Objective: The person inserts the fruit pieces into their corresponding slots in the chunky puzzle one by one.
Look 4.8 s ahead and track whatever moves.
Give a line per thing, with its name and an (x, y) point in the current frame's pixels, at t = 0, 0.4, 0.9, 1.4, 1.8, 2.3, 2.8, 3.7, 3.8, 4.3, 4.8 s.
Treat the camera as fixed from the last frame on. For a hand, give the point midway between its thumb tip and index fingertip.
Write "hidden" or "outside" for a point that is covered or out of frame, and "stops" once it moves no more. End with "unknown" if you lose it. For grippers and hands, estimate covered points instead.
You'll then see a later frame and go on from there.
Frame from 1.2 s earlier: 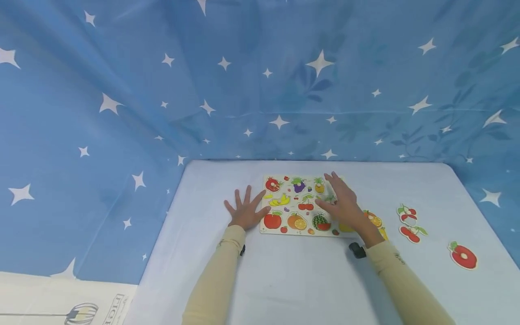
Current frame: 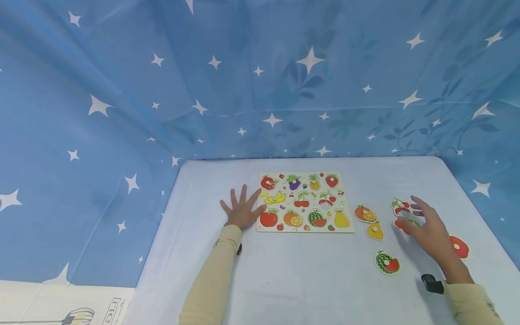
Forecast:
red cherry puzzle piece: (405, 226) (405, 226) (405, 225) (409, 226) (394, 218) (364, 208) (334, 199) (302, 199) stops
right hand: (410, 207) (416, 214) (411, 215) (418, 216) (400, 209) (368, 195) (338, 188) (302, 186) (301, 187) (299, 190) (308, 182)

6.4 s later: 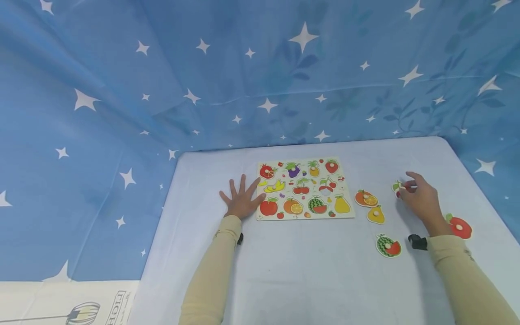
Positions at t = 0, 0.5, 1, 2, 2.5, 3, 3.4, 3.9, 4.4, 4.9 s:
red and white lychee puzzle piece: (403, 190) (402, 189) (396, 187) (346, 182) (328, 186) stops
right hand: (411, 181) (409, 182) (404, 178) (353, 172) (335, 174) (330, 176) (330, 176) (330, 177) (329, 175) (360, 177)

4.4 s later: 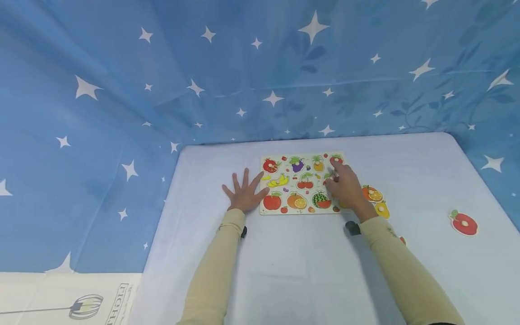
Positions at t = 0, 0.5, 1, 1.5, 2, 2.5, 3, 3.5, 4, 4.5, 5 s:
red apple puzzle piece: (464, 223) (464, 223) (464, 223) (464, 223) (464, 223) (465, 223) (449, 217) (413, 206) (382, 201) (337, 195) (302, 195)
right hand: (334, 170) (366, 173) (426, 187) (466, 204) (475, 218) (475, 217) (459, 208) (420, 199) (386, 192) (340, 185) (304, 186)

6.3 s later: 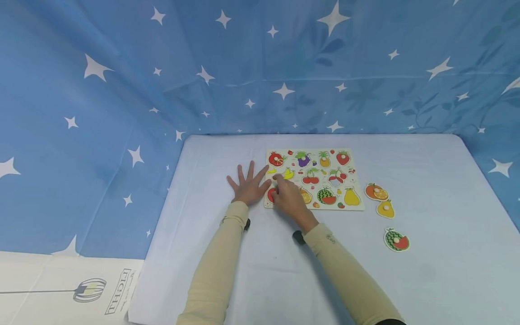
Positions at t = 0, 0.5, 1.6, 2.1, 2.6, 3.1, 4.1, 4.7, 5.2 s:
orange fruit puzzle piece: (376, 191) (376, 191) (376, 191) (376, 191) (376, 191) (375, 190) (374, 191) (367, 188) (341, 188)
right hand: (277, 186) (274, 183) (317, 178) (351, 170) (377, 175) (379, 180) (379, 182) (372, 177) (345, 178)

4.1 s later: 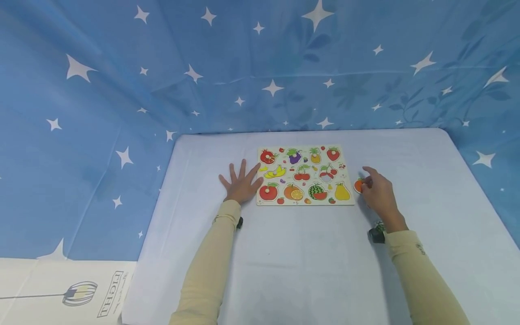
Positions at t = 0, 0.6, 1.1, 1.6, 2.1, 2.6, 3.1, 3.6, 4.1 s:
orange fruit puzzle piece: (364, 186) (356, 183) (331, 184) (305, 186) (292, 190) stops
right hand: (368, 177) (361, 173) (335, 174) (308, 178) (294, 182) stops

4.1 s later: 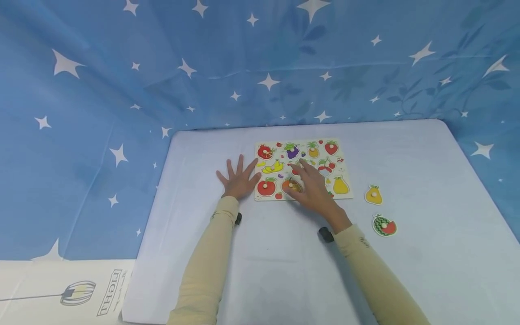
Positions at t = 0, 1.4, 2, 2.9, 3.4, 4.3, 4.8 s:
yellow pear puzzle piece: (374, 195) (374, 195) (374, 196) (364, 190) (344, 185) stops
right hand: (292, 178) (377, 187) (376, 188) (368, 182) (350, 177) (342, 180) (341, 180)

